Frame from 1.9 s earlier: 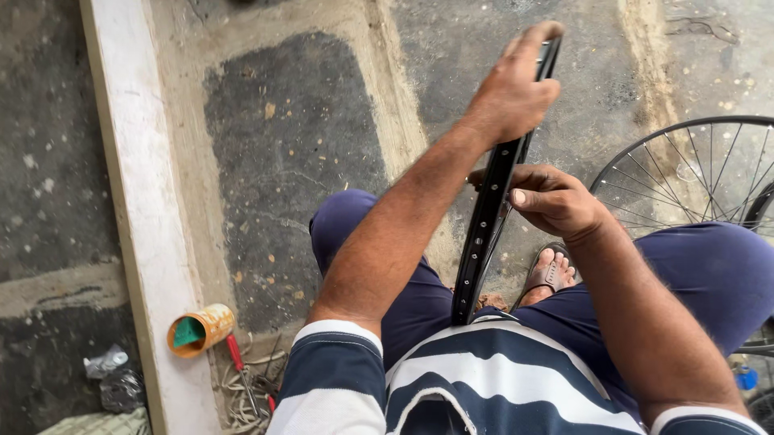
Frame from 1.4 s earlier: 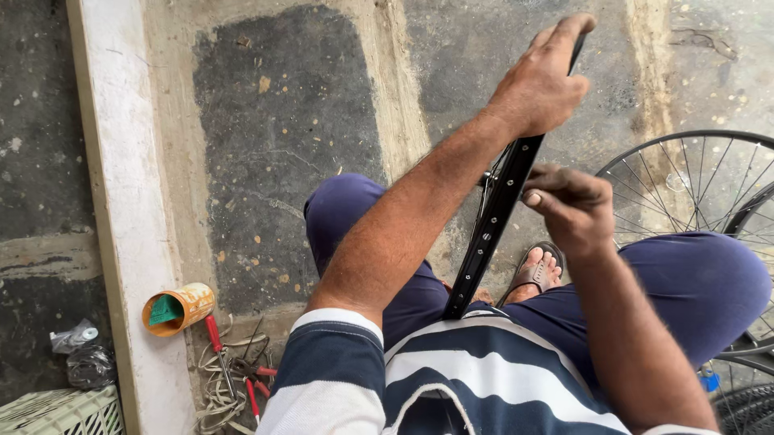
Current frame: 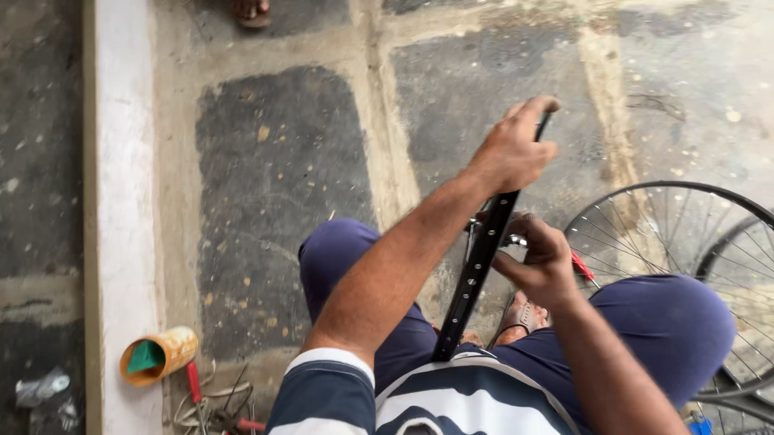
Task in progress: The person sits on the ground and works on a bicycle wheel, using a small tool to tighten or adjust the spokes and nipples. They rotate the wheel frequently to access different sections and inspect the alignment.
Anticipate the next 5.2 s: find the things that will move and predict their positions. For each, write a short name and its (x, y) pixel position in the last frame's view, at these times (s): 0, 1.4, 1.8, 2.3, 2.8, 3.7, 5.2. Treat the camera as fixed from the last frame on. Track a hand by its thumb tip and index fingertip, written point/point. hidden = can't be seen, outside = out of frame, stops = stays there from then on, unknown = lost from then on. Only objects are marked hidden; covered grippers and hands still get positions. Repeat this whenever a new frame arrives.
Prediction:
right hand: (494, 247)/(500, 228) (502, 243)/(476, 222) (502, 246)/(478, 222) (482, 239)/(499, 220) (499, 234)/(490, 224) (501, 237)/(482, 215) (486, 246)/(489, 220)

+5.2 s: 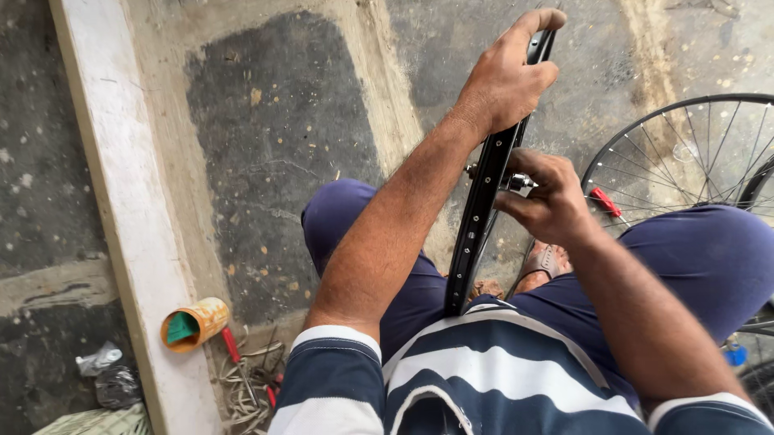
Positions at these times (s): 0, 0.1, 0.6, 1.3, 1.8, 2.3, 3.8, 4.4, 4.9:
black spoked bicycle wheel: (496, 176) (494, 180) (497, 162) (496, 173) (495, 172) (497, 159) (513, 159) (508, 162) (500, 163)
left hand: (541, 75)/(554, 19) (543, 76)/(555, 20) (489, 270)/(453, 212) (509, 83)/(479, 42) (549, 66)/(532, 6) (553, 40)/(542, 15) (499, 269)/(482, 206) (532, 201)/(489, 117) (543, 70)/(540, 1)
right hand: (488, 202)/(491, 172) (478, 186)/(504, 171) (522, 169)/(519, 160) (516, 157)/(495, 136) (494, 179)/(511, 162) (504, 176)/(529, 155) (519, 145)/(508, 141) (527, 143)/(507, 131) (498, 165)/(514, 152)

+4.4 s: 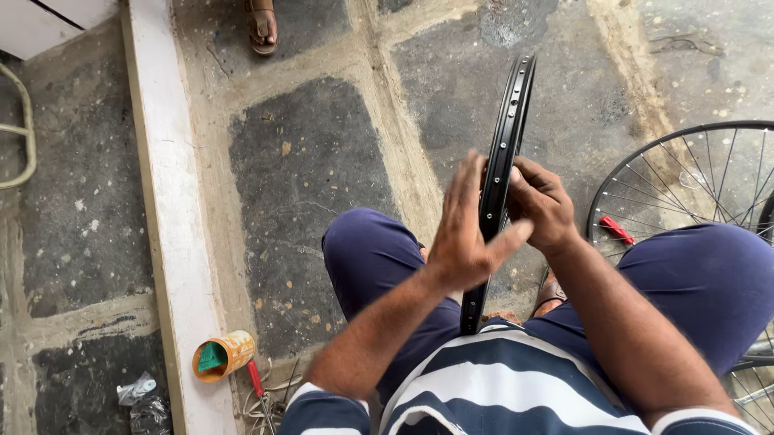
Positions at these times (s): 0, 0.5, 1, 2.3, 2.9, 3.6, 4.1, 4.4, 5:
black spoked bicycle wheel: (497, 193) (496, 196) (489, 201) (491, 203) (489, 202) (485, 200) (491, 197) (487, 199) (507, 162)
small metal spoke wrench: hidden hidden hidden hidden (505, 204) hidden hidden hidden (697, 131)
left hand: (519, 226)/(476, 155) (526, 114)/(520, 60) (528, 113)/(519, 63) (533, 114)/(520, 65) (531, 113)/(518, 68) (524, 108)/(508, 63) (530, 109)/(512, 62) (528, 110)/(499, 60) (509, 116)/(542, 36)
right hand: (514, 176)/(496, 167) (493, 197)/(507, 185) (476, 205)/(492, 183) (502, 202)/(486, 177) (500, 205)/(491, 194) (497, 203)/(497, 191) (482, 199)/(499, 183) (490, 199)/(498, 190) (686, 147)/(700, 150)

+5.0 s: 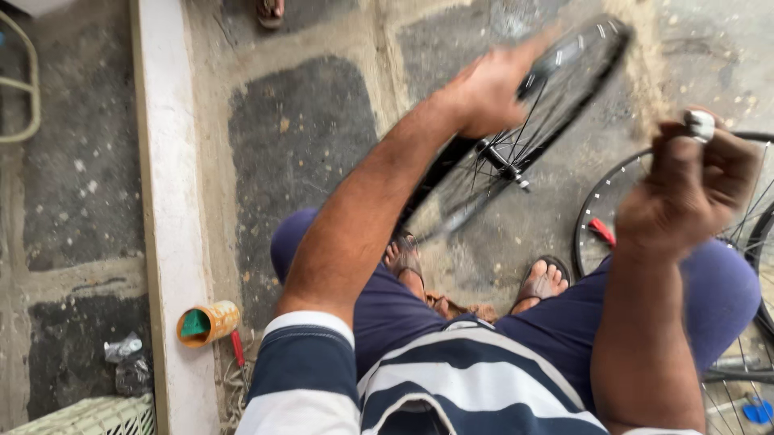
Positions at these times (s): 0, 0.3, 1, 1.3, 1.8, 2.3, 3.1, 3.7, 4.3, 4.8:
black spoked bicycle wheel: (508, 147) (505, 129) (510, 160) (504, 170) (487, 178) (479, 186) (488, 183) (483, 185) (499, 197) (502, 200)
small metal spoke wrench: (699, 126) (761, 130) (539, 146) (484, 182) (485, 192) (479, 218) (485, 206) (484, 214) (486, 208) (488, 204)
left hand: (514, 100)/(556, 18) (486, 105)/(477, 26) (483, 122)/(502, 118) (466, 115)/(494, 133) (521, 118)/(491, 55) (501, 66)/(508, 72) (518, 105)/(498, 114) (514, 127)/(497, 68) (520, 122)/(504, 78) (511, 115)/(500, 77)
right hand: (687, 141)/(700, 146) (747, 146)/(761, 146) (534, 164)/(545, 145) (479, 191)/(479, 173) (479, 210)/(478, 179) (478, 227)/(471, 212) (486, 217)/(471, 194) (483, 225)/(472, 206) (486, 224)/(464, 203) (472, 224)/(468, 206)

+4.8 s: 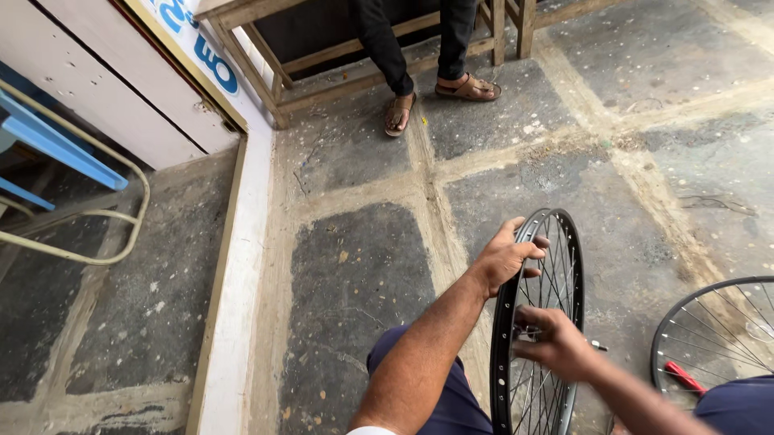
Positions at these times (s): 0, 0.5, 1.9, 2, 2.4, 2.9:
black spoked bicycle wheel: (538, 329) (533, 327) (531, 315) stops
left hand: (539, 251)/(525, 219) (540, 248)/(529, 215) (554, 253)/(535, 213) stops
right hand: (511, 352)/(504, 333) (524, 344)/(507, 318) (497, 339)/(522, 331) (521, 344)/(524, 328) (518, 354)/(521, 325) (528, 343)/(513, 320)

